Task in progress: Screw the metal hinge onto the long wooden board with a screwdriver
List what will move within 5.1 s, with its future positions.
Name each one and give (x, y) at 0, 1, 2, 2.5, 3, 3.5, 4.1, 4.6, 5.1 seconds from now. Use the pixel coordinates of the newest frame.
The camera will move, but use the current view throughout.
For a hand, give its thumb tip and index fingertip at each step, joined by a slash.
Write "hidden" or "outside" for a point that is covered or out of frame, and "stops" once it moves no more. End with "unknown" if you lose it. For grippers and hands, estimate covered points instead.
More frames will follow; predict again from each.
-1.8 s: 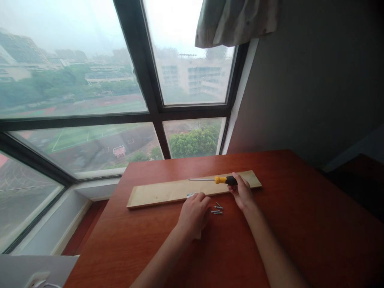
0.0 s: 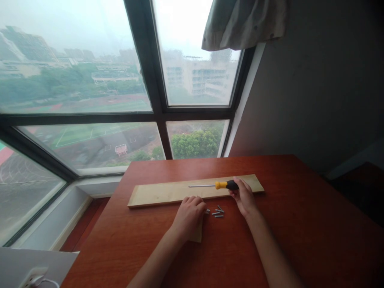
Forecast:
yellow and black screwdriver: (217, 185) (250, 174) (227, 176) (223, 179) (221, 180) (222, 181) (219, 181) (215, 185) (202, 186)
metal hinge: (207, 211) (204, 207) (204, 207) (204, 207) (204, 207) (201, 206) hidden hidden (153, 203)
long wooden board: (196, 190) (196, 190) (197, 189) (161, 185) (141, 192) stops
small square wooden piece: (196, 230) (174, 220) (150, 227) (150, 227) (150, 227) (150, 227) (136, 221) (130, 219) (134, 216)
left hand: (205, 211)/(207, 212) (184, 225)/(187, 222) (205, 198)/(205, 184) (174, 185)/(174, 175) (165, 189)/(167, 180) (228, 216)/(226, 215) (173, 204)/(173, 207) (165, 201)/(167, 202) (202, 212)/(201, 213)
right hand: (233, 178)/(235, 182) (247, 179)/(248, 177) (227, 182)/(226, 178) (225, 185)/(223, 180) (223, 187)/(221, 181) (224, 187)/(222, 181) (222, 189)/(219, 183) (218, 192)/(215, 187) (209, 198)/(203, 184)

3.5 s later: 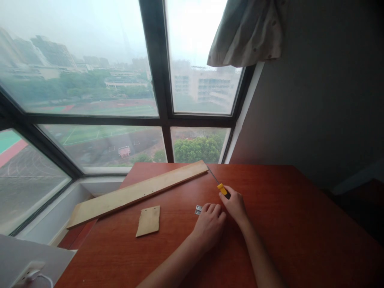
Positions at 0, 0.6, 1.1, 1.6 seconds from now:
yellow and black screwdriver: (220, 186) (217, 187) (213, 190) (200, 190)
metal hinge: (199, 210) hidden hidden (153, 203)
small square wooden piece: (148, 221) (137, 217) (131, 215) (134, 214)
left hand: (224, 222)/(222, 220) (171, 205)/(171, 209) (164, 202)/(166, 204) (199, 216)/(198, 217)
right hand: (222, 193)/(220, 187) (219, 194)/(217, 189) (216, 197)/(213, 192) (206, 203)/(202, 189)

